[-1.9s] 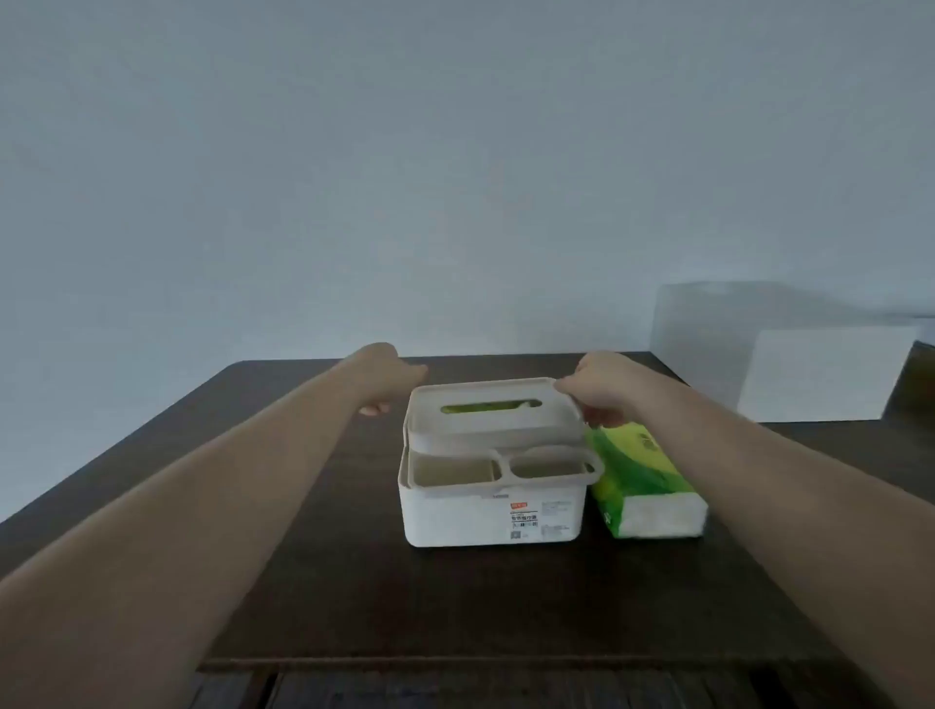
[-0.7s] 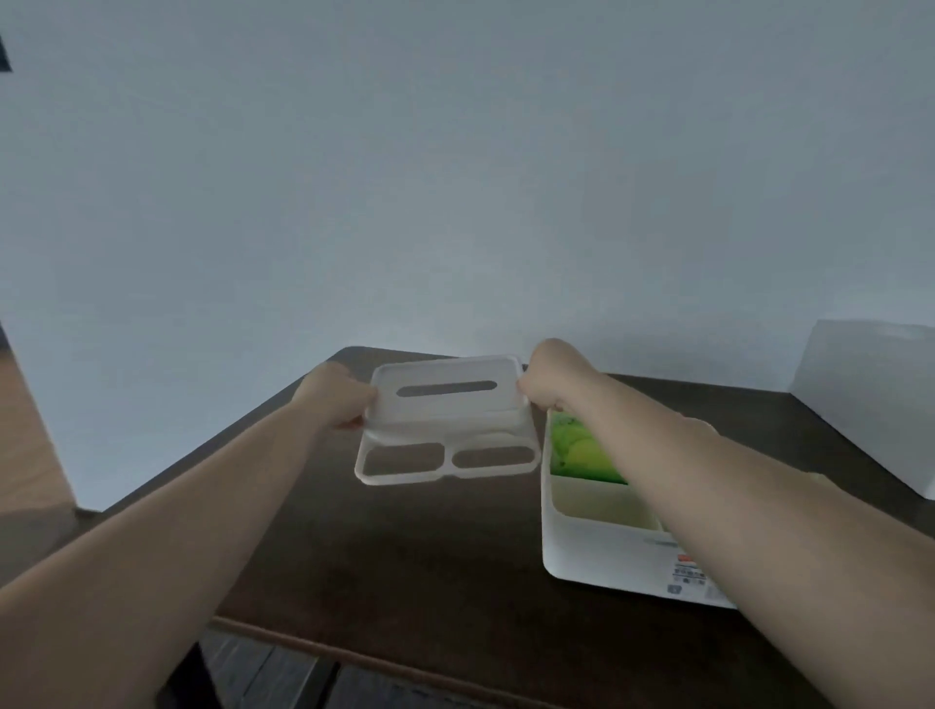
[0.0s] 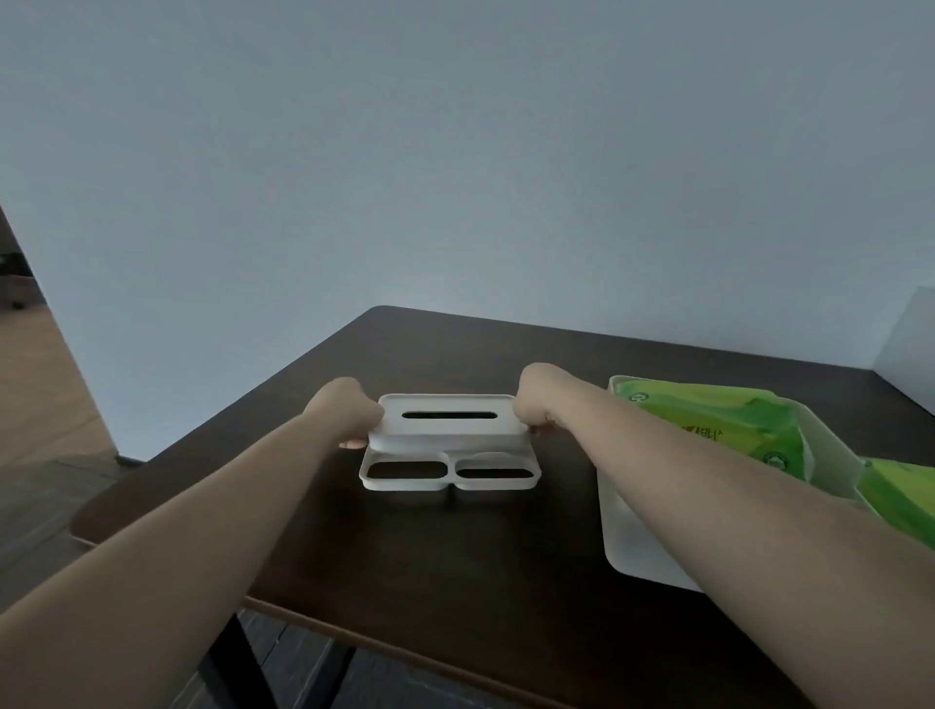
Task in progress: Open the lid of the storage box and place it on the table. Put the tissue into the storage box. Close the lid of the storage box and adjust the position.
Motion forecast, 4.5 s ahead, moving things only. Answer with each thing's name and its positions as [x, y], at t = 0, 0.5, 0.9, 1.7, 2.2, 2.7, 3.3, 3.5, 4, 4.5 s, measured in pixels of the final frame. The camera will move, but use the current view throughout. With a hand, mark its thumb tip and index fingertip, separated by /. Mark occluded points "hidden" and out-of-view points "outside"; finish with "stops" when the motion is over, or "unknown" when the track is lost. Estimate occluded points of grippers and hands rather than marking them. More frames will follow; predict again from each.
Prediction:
flat green tissue pack: [711, 424] [711, 424] [711, 424] [825, 421] [780, 331] [638, 362] [659, 376] stops
full green tissue pack: [901, 497] [901, 497] [901, 497] [933, 562] [934, 513] [821, 394] [748, 441] [762, 440] [770, 432] [770, 432]
left hand: [359, 420]/[365, 424] [414, 384]/[413, 385] [567, 366]/[551, 377] [684, 356]/[685, 353] [664, 300]/[661, 305] [587, 371]/[584, 373] [572, 384]/[569, 397] [542, 370]/[539, 387] [392, 389]/[373, 382] [383, 405]/[370, 414]
right hand: [536, 413]/[533, 426] [584, 376]/[581, 397] [739, 325]/[740, 349] [844, 502]/[863, 448] [865, 473]/[876, 414] [750, 414]/[702, 310] [701, 460]/[641, 386] [682, 410]/[654, 380] [517, 374]/[512, 372] [494, 416]/[513, 400]

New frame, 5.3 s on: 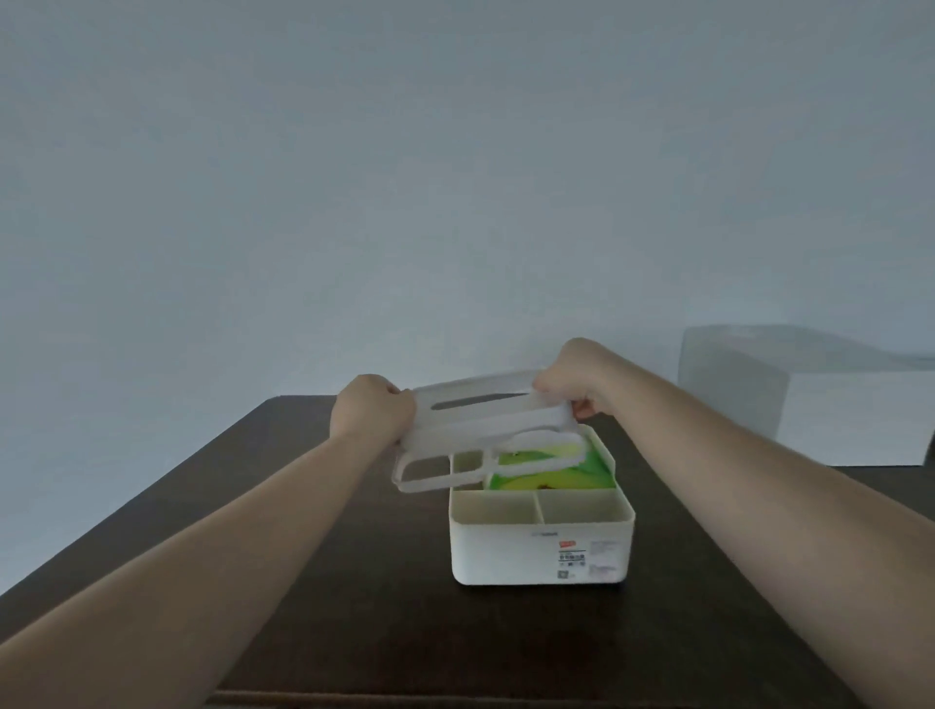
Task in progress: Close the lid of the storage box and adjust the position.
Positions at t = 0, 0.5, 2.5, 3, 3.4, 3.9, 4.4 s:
white slotted box lid: [486, 425] [534, 460] [527, 475] [528, 477] [528, 477] [525, 470] [523, 469]
left hand: [399, 396]/[402, 416] [454, 418]/[459, 432] [450, 438]/[463, 433] [449, 435]/[466, 419] [453, 430]/[465, 422] [470, 433]/[467, 436] [468, 446]/[453, 461]
right hand: [546, 389]/[550, 391] [596, 434]/[606, 438] [604, 440]/[598, 454] [599, 438]/[584, 450] [578, 416]/[575, 422] [552, 443]/[562, 433] [553, 447]/[563, 434]

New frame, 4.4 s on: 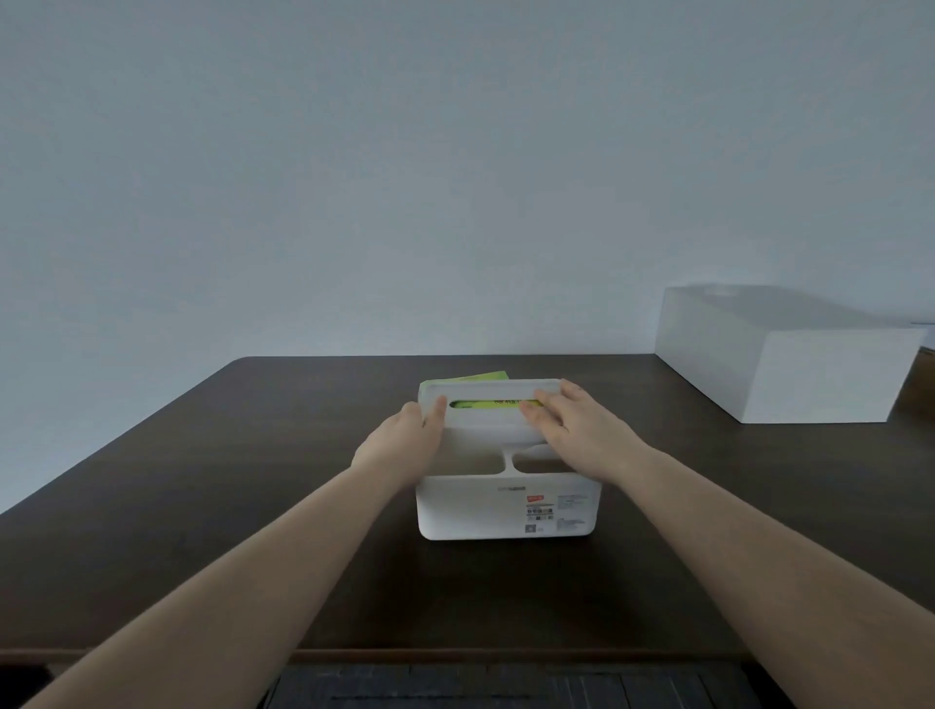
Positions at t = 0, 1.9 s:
white slotted box lid: [497, 428] [633, 336]
white storage box: [507, 493] [631, 370]
full green tissue pack: [489, 405] [636, 317]
left hand: [435, 402]/[421, 418] [578, 354]/[581, 357]
right hand: [523, 401]/[535, 390] [686, 354]/[684, 357]

